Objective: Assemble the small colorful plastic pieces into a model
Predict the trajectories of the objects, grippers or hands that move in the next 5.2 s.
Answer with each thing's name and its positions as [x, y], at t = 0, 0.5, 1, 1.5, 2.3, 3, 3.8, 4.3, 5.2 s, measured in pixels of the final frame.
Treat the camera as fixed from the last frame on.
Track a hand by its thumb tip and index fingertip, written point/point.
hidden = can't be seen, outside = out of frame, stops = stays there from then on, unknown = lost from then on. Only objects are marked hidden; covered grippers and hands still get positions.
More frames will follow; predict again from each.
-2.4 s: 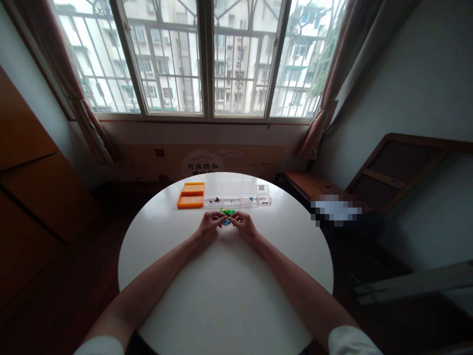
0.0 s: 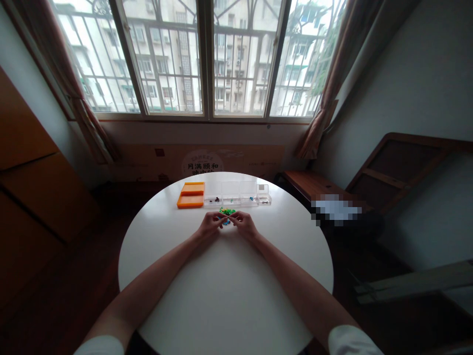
left hand: [229, 219]/[228, 219] [228, 218]/[228, 218] [228, 217]/[228, 217] [220, 210]/[220, 211] [222, 211]/[222, 212] [228, 223]/[226, 216] [228, 224]/[224, 216] [228, 221]/[227, 215] [228, 221]/[229, 220]
right hand: [229, 218]/[229, 218] [229, 218]/[229, 219] [229, 218]/[229, 219] [228, 217]/[228, 218] [235, 207]/[232, 206] [237, 217]/[234, 213] [236, 218]/[234, 215] [232, 215]/[231, 216] [229, 216]/[229, 224]

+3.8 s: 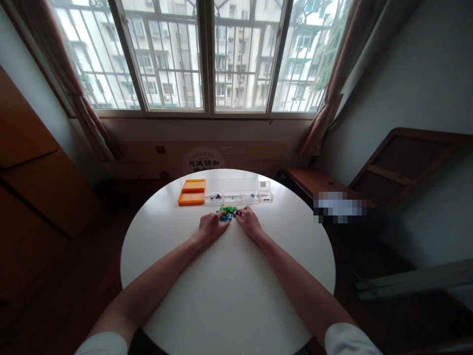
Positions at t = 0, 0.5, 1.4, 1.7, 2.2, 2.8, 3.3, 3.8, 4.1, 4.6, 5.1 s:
right hand: [237, 215]/[235, 212] [233, 212]/[232, 213] [231, 214]/[231, 221] [231, 214]/[230, 220] [230, 215]/[229, 220] [230, 216]/[228, 220] [229, 216]/[227, 216] stops

